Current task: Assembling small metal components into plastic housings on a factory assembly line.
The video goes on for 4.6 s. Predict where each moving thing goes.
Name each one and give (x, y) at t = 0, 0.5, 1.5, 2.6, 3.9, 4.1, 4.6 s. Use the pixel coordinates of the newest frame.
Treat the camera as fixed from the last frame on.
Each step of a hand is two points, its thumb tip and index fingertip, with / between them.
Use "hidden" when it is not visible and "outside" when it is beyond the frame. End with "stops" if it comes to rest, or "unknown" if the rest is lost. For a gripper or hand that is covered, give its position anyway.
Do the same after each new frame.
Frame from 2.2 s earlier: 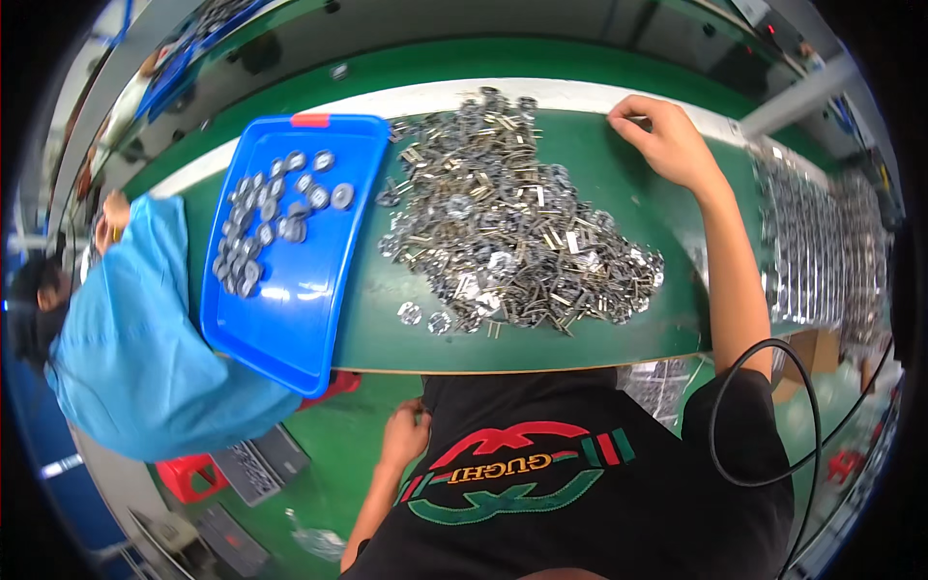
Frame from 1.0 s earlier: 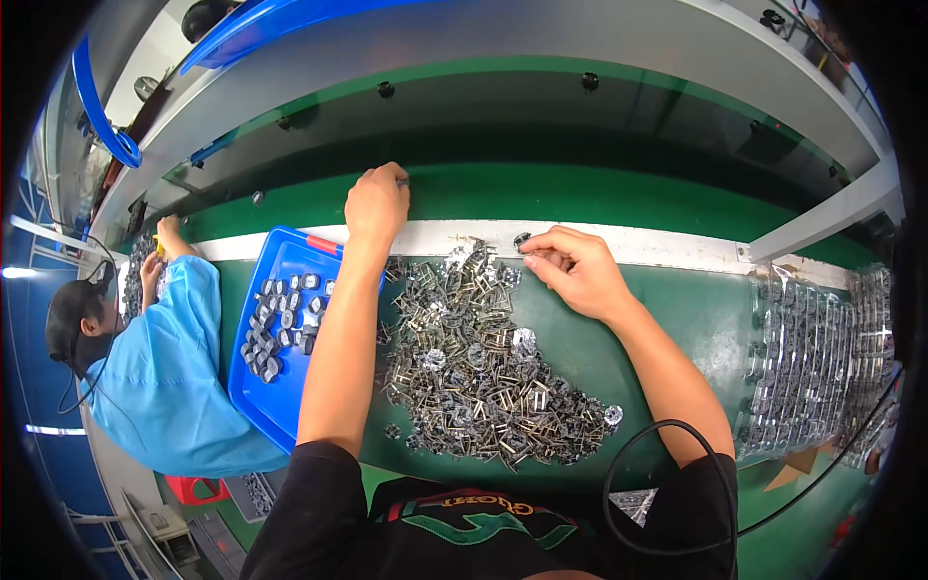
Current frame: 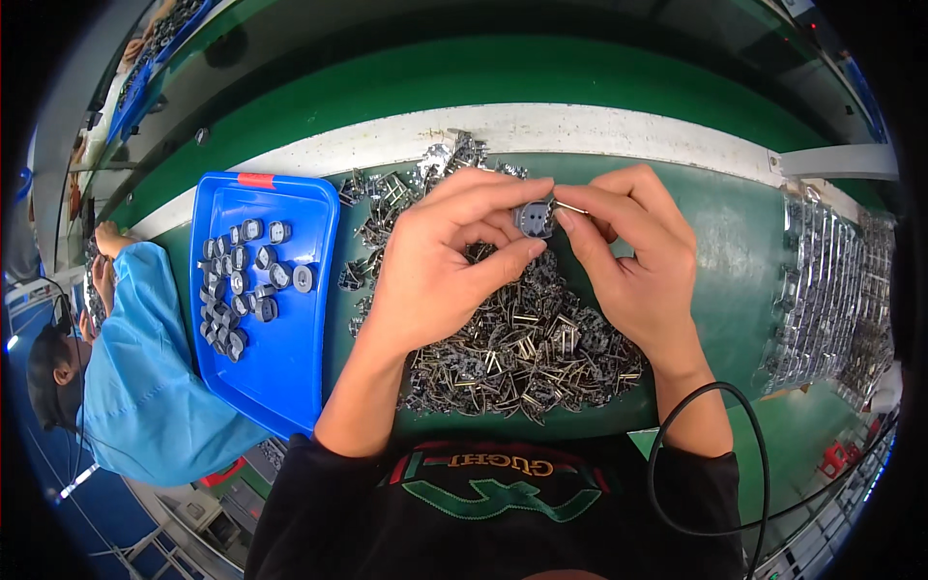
gray plastic housing: (534, 217) (536, 228) (404, 3) hidden hidden hidden hidden
two-pin metal insert: (561, 207) (550, 228) (406, 4) hidden hidden hidden hidden
gray plastic housing: hidden hidden hidden (271, 94) (563, 223) (569, 230) (570, 233)
two-pin metal insert: hidden hidden hidden (590, 218) (600, 226) (596, 227) (611, 238)
left hand: (532, 250)/(544, 181) (533, 259)/(538, 197) outside (278, 101)/(271, 91) (564, 260)/(561, 185) (563, 264)/(566, 195) (565, 261)/(571, 196)
right hand: (565, 217)/(566, 193) (568, 228)/(577, 221) (553, 264)/(567, 251) (599, 219)/(578, 199) (607, 224)/(611, 195) (600, 229)/(610, 204) (609, 234)/(627, 217)

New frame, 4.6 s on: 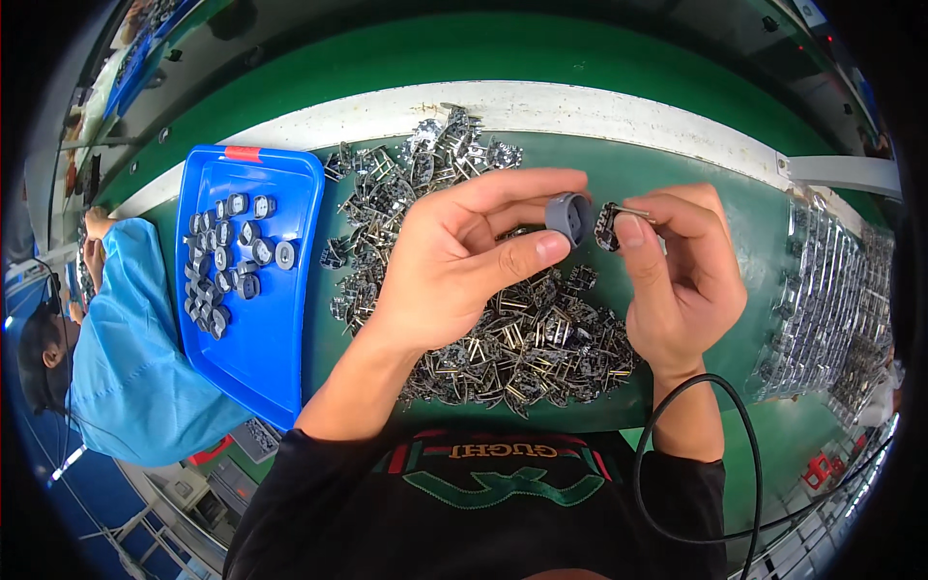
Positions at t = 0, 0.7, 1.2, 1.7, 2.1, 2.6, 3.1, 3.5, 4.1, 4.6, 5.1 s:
gray plastic housing: (567, 219) (566, 231) (439, 41) outside hidden hidden hidden hidden hidden hidden hidden
two-pin metal insert: (610, 226) (580, 227) (443, 41) outside hidden hidden hidden hidden hidden hidden hidden
gray plastic housing: hidden hidden hidden hidden (337, 22) (478, 130) (534, 164) (581, 206) (567, 213) outside hidden
two-pin metal insert: hidden hidden hidden hidden hidden (628, 178) (637, 189) (620, 212) (577, 214) outside hidden
left hand: (559, 248)/(570, 179) (559, 266)/(569, 200) (438, 48)/(435, 22) outside (345, 34)/(337, 8) (480, 147)/(471, 95) (513, 171)/(525, 125) (562, 232)/(567, 166) (560, 249)/(562, 180) outside (375, 379)/(331, 331)
right hand: (609, 222)/(629, 205) (582, 228)/(602, 213) (578, 224)/(558, 204) (571, 235)/(544, 216) (592, 228)/(586, 219) (640, 186)/(644, 174) (631, 179)/(627, 140) (616, 217)/(629, 179) (589, 222)/(603, 198) (707, 174)/(705, 132) (724, 268)/(728, 224)

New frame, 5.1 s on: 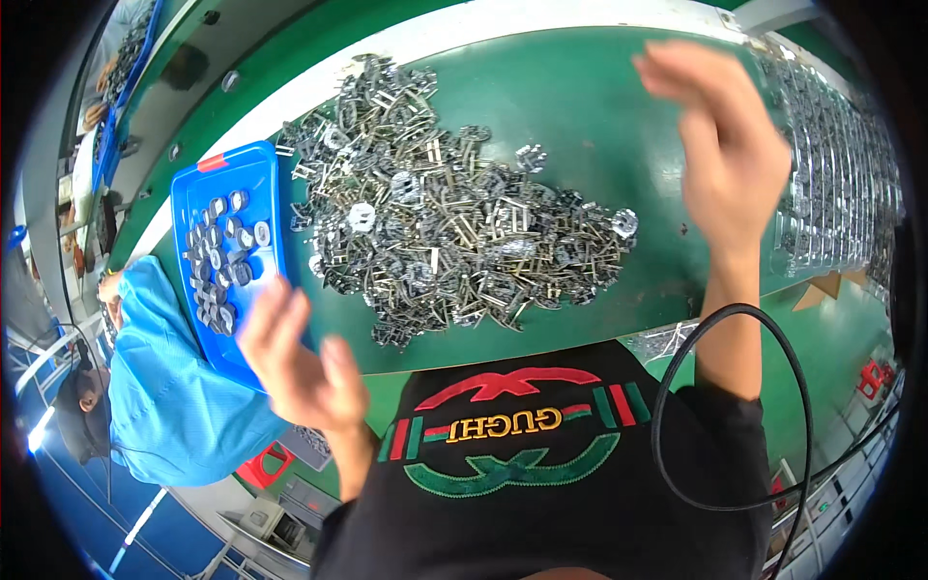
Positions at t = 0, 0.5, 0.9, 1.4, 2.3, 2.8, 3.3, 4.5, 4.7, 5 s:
pile of metal inserts: (442, 217) (428, 207) (426, 176) (439, 180) (443, 187) stops
gray plastic housing: (231, 81) (231, 81) (231, 81) (231, 81) (231, 81) (231, 81) (231, 81) outside outside outside
two-pin metal insert: hidden hidden hidden hidden (499, 290) (553, 139) (613, 39) outside outside outside
left hand: (341, 311)/(292, 273) (486, 317)/(411, 222) (495, 301)/(406, 205) (350, 238)/(323, 202) (471, 236)/(456, 205) (452, 103)/(445, 80) (448, 89)/(444, 69) (474, 35)/outside (453, 35)/outside (404, 11)/outside
right hand: (676, 108)/(654, 57) (525, 312)/(534, 192) (549, 248)/(573, 130) (378, 35)/(385, 25) (515, 273)/(470, 261) (566, 133)/(543, 114) (609, 42)/(588, 19) outside outside outside

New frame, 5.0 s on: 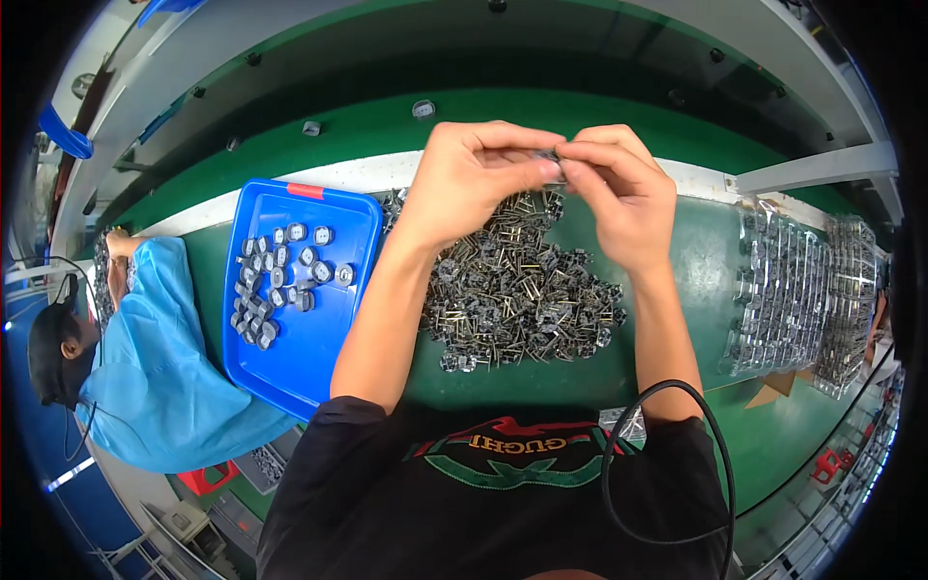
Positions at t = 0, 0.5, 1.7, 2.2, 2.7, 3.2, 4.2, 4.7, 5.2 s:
gray plastic housing: (551, 164) (432, 59) hidden hidden hidden hidden hidden hidden hidden
two-pin metal insert: (557, 159) (458, 53) hidden hidden hidden hidden hidden hidden hidden
gray plastic housing: (423, 109) (423, 109) (519, 107) (572, 128) (566, 138) (557, 131) (460, 52) hidden hidden
two-pin metal insert: hidden hidden (571, 80) (584, 127) (571, 140) (558, 133) (460, 54) hidden hidden
gray plastic housing: (312, 128) (312, 128) (312, 128) (312, 128) (312, 128) (312, 128) (312, 128) (548, 109) (569, 144)
left hand: (548, 168)/(554, 139) (464, 57)/(456, 50) (513, 133)/(503, 81) (560, 165)/(570, 103) (551, 169)/(567, 119) (554, 161)/(568, 113) (462, 54)/(449, 45) (542, 115)/(542, 94) (570, 170)/(568, 132)
right hand: (569, 166)/(566, 147) (560, 201)/(549, 176) (588, 95)/(587, 77) (593, 124)/(598, 109) (587, 133)/(593, 125) (573, 129)/(577, 117) (516, 183)/(533, 173) (572, 131)/(574, 119) (587, 135)/(589, 123)

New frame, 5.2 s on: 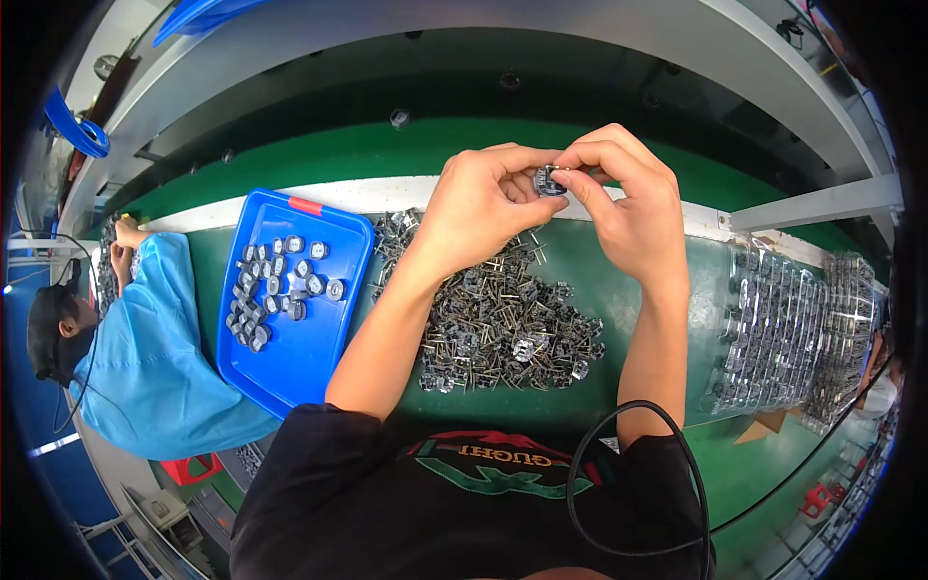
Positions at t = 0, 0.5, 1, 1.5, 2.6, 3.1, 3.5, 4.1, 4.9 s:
gray plastic housing: (548, 180) (542, 169) (536, 169) (530, 177) (440, 81) hidden hidden hidden hidden
two-pin metal insert: (555, 174) (546, 163) (537, 165) (539, 174) (444, 80) hidden hidden hidden hidden
gray plastic housing: (399, 117) (399, 117) (399, 117) (399, 117) (399, 117) (562, 118) (534, 157) (530, 162) (588, 184)
two-pin metal insert: hidden hidden hidden hidden hidden (534, 218) (582, 141) (564, 167) (512, 165)
left hand: (551, 205)/(552, 166) (547, 195)/(556, 146) (546, 194)/(555, 142) (544, 202)/(556, 145) (442, 81)/(435, 70) (535, 123)/(520, 99) (527, 169)/(534, 126) (549, 196)/(560, 147) (498, 167)/(506, 137)
right hand: (566, 172)/(568, 160) (554, 161)/(560, 152) (551, 161)/(551, 148) (543, 170)/(553, 160) (546, 224)/(520, 213) (554, 223)/(533, 217) (573, 152)/(565, 134) (575, 167)/(576, 152) (533, 178)/(531, 161)

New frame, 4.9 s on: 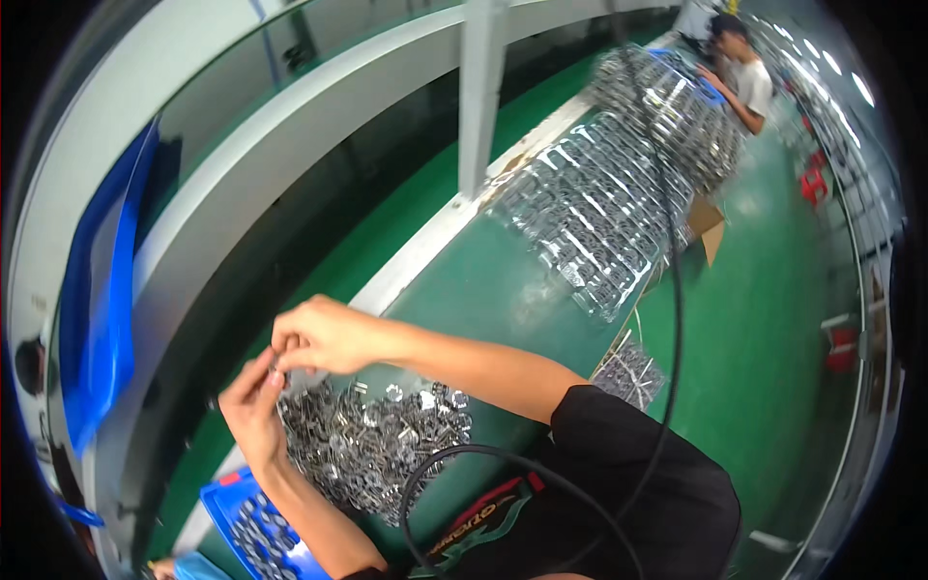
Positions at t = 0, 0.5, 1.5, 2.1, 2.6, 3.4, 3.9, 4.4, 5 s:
gray plastic housing: (276, 368) (230, 306) hidden hidden hidden hidden hidden hidden hidden
two-pin metal insert: (278, 365) (226, 306) hidden hidden hidden hidden hidden hidden hidden
gray plastic housing: hidden hidden (235, 387) (298, 435) (307, 404) (236, 502) (245, 495) (248, 495) (228, 380)
two-pin metal insert: hidden hidden hidden (305, 406) (307, 407) (310, 411) (307, 421) (312, 418) (243, 334)
left hand: (276, 373)/(264, 349) (221, 313)/(220, 303) (224, 387)/(211, 373) (292, 429)/(269, 405) (319, 408)/(299, 384) (303, 435)/(294, 401) (315, 435)/(298, 408) (321, 431)/(299, 407) (236, 338)/(231, 330)
right hand: (288, 365)/(283, 353) (357, 404)/(342, 405) (360, 410)/(348, 402) (328, 406)/(318, 405) (301, 375)/(293, 367) (309, 401)/(304, 394) (310, 413)/(301, 410) (314, 416)/(303, 415) (364, 366)/(344, 373)

